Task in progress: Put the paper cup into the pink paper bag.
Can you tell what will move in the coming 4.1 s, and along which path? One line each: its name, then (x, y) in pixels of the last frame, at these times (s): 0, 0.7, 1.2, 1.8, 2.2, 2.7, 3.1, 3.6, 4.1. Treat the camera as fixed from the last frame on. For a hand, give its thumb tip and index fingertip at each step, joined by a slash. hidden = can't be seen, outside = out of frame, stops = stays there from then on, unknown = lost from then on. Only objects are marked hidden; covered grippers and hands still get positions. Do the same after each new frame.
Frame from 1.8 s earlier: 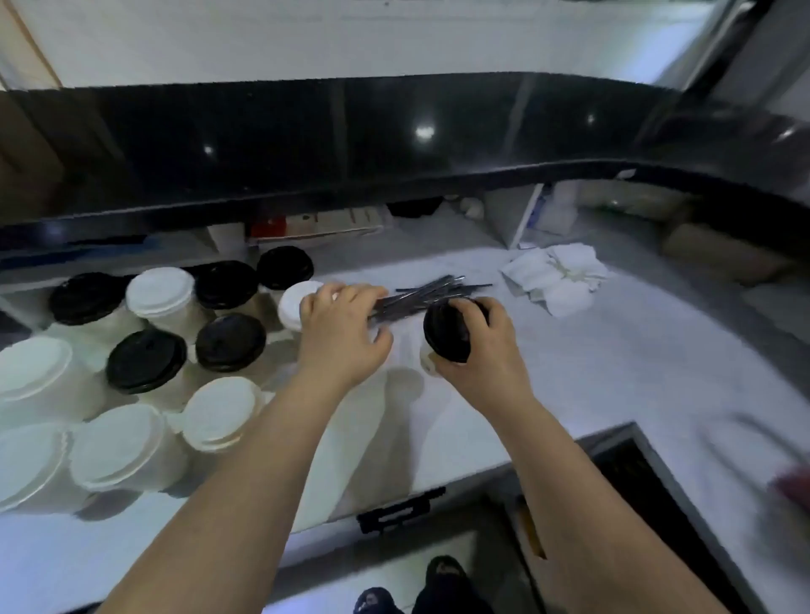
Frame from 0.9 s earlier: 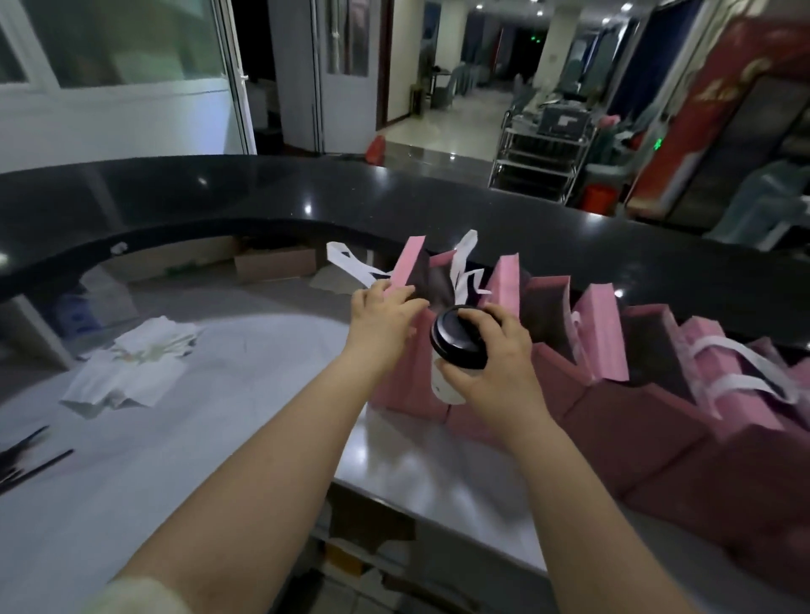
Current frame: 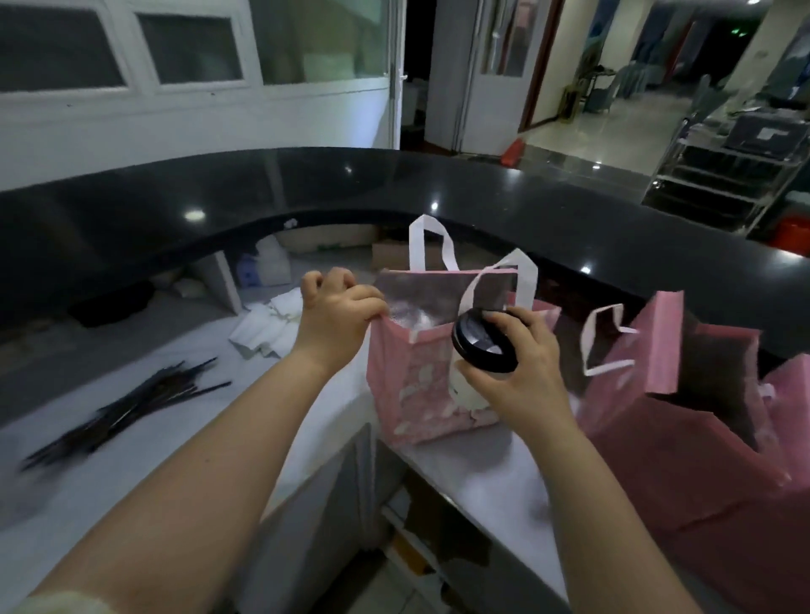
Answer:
white paper cup with black lid: (480, 356) (214, 403) (172, 283) (108, 407) (127, 419) (90, 447) hidden hidden hidden
pink cat-print bag with white handles: (443, 361) (160, 429) (156, 432) (157, 440) (159, 439) (162, 421) (178, 424) (187, 426) (163, 435)
left hand: (373, 307)/(377, 313) (6, 423)/(27, 411) (47, 407)/(44, 382) (67, 479)/(8, 360) (77, 511)/(33, 364) (74, 494)/(10, 365) (93, 487)/outside (95, 487)/(6, 393) outside
right hand: (459, 365)/(482, 315) (205, 419)/(206, 355) (175, 291)/(184, 228) (121, 432)/(103, 349) (147, 436)/(122, 362) (118, 471)/(57, 405) (115, 499)/(52, 442) (115, 501)/(74, 434) (53, 411)/(22, 382)

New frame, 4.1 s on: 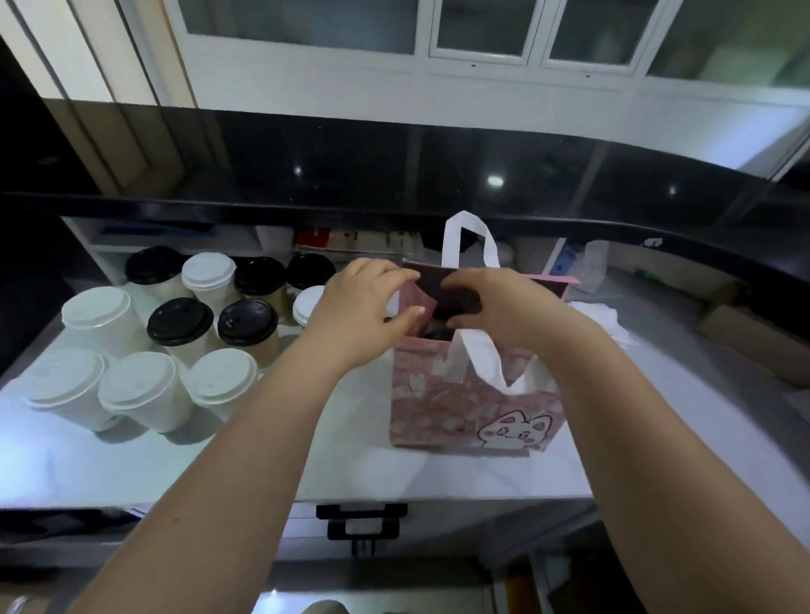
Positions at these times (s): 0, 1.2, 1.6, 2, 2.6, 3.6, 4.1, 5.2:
white paper cup with white lid: (225, 384) (208, 387) (211, 393) (241, 322) (480, 237) (509, 361) (495, 361) (503, 372)
pink cat-print bag with white handles: (475, 380) (475, 380) (475, 380) (475, 380) (475, 380) (474, 379) (485, 380) (497, 382)
left hand: (419, 304)/(416, 267) (144, 407)/(150, 371) (153, 398)/(162, 359) (185, 316)/(194, 278) (419, 291)/(432, 259) (486, 400)/(495, 284) (489, 420)/(500, 293) (491, 422)/(509, 299)
right hand: (447, 320)/(437, 286) (211, 406)/(187, 365) (210, 405)/(192, 363) (242, 337)/(224, 277) (477, 257)/(477, 166) (511, 375)/(492, 319) (508, 373)/(499, 313) (472, 417)/(482, 340)

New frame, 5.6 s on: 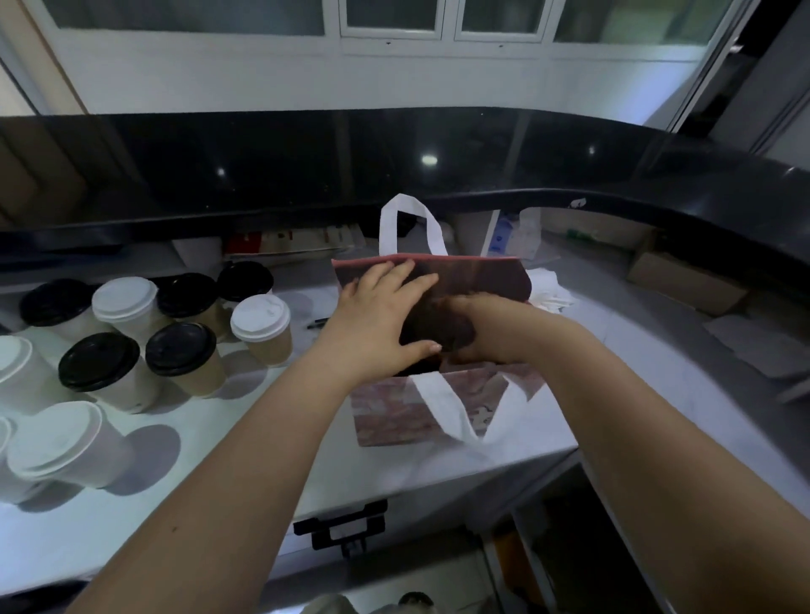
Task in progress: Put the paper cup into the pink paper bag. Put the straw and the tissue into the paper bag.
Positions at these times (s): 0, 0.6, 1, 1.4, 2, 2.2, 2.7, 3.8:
left hand: (439, 340)/(433, 268) (391, 287)/(402, 258) (387, 222)/(402, 200) (356, 231)/(357, 206) (370, 293)/(368, 281) (375, 301)/(371, 290) (396, 310)/(396, 301) (379, 293)/(375, 278)
right hand: (444, 352)/(425, 303) (437, 295)/(421, 275) (440, 234)/(427, 220) (462, 217)/(451, 209) (439, 284)/(429, 275) (425, 294)/(416, 286) (414, 301)/(415, 297) (441, 279)/(438, 280)

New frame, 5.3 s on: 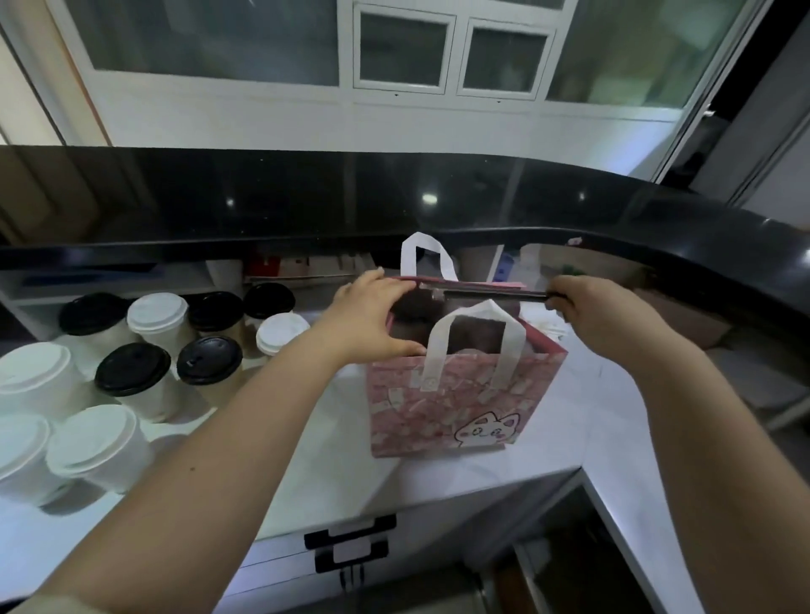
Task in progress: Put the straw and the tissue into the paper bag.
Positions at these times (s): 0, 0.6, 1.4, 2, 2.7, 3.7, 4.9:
pink cat-print bag with white handles: (456, 386) (452, 389) (451, 382) (361, 391) (364, 378) stops
left hand: (424, 349)/(416, 279) (424, 369)/(420, 280) (409, 396)/(387, 364) (303, 421)/(294, 411) (501, 324)/(529, 278) (592, 345)/(603, 325) (512, 315)/(505, 301)
right hand: (553, 300)/(547, 304) (491, 312)/(464, 285) (508, 389)/(517, 367) (430, 394)/(430, 372) (555, 322)/(552, 289) (654, 359)/(647, 330) (536, 308)/(532, 296)

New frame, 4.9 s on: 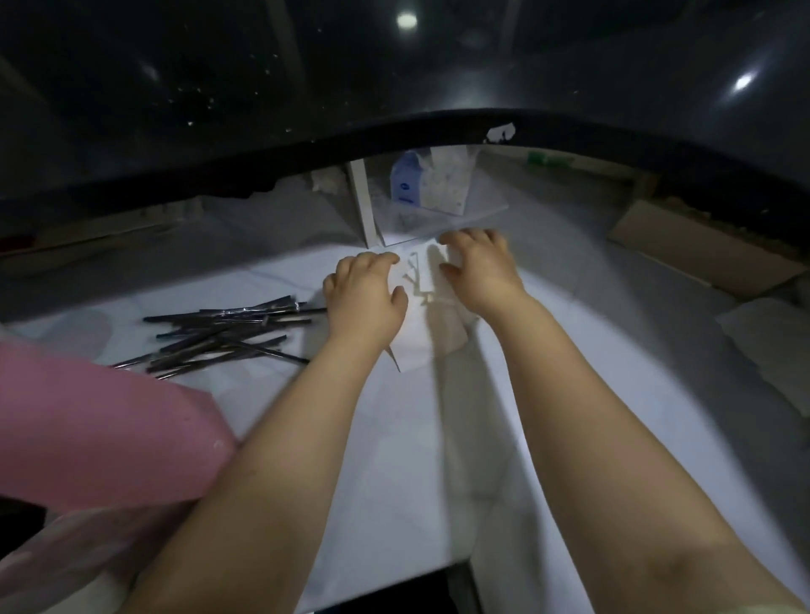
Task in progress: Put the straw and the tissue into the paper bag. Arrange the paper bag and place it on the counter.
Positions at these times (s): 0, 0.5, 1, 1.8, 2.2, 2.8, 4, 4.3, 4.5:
pink cat-print bag with white handles: (101, 456) (101, 456) (101, 456) (101, 456) (147, 503) (138, 500) (152, 466) (198, 419) (220, 411)
white tissue: (433, 268) (441, 281) (450, 252) outside outside outside hidden hidden hidden
left hand: (396, 287)/(390, 257) (401, 287)/(401, 254) (356, 244)/(374, 183) outside outside outside outside outside outside
right hand: (447, 262)/(443, 236) (451, 284)/(444, 273) (466, 238)/(470, 225) outside outside outside outside (160, 442)/(153, 409) (179, 514)/(161, 447)

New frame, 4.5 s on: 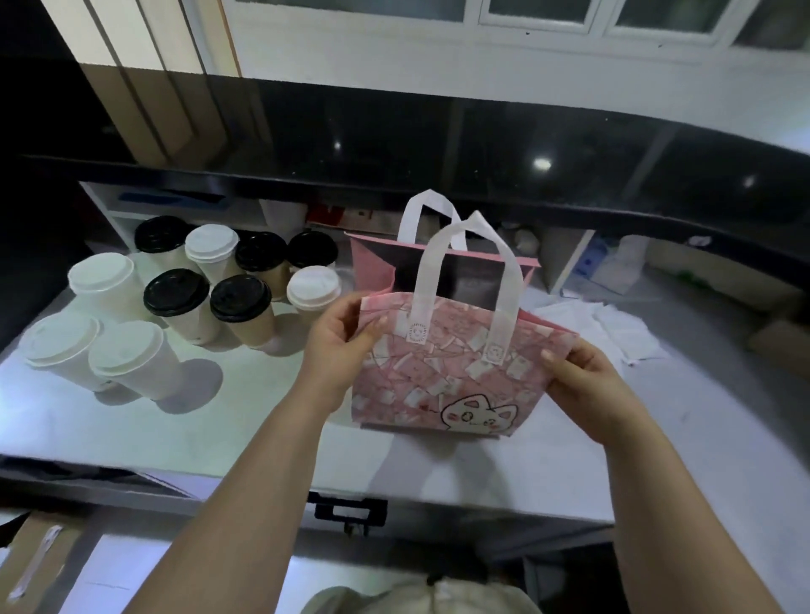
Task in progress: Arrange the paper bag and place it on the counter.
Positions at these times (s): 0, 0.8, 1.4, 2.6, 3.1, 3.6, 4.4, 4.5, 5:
left hand: (387, 319)/(384, 293) (375, 313)/(376, 273) (405, 335)/(406, 338) (391, 301)/(391, 289) (394, 298)/(390, 286) (393, 282)/(384, 268) (389, 287)/(385, 275) (389, 286)/(385, 272) (393, 284)/(368, 282)
right hand: (536, 353)/(517, 324) (525, 346)/(524, 307) (518, 366)/(489, 362) (533, 295)/(540, 307) (533, 276)/(536, 290) (533, 298)/(530, 303) (537, 308)/(538, 303) (536, 308)/(540, 303) (543, 302)/(556, 298)

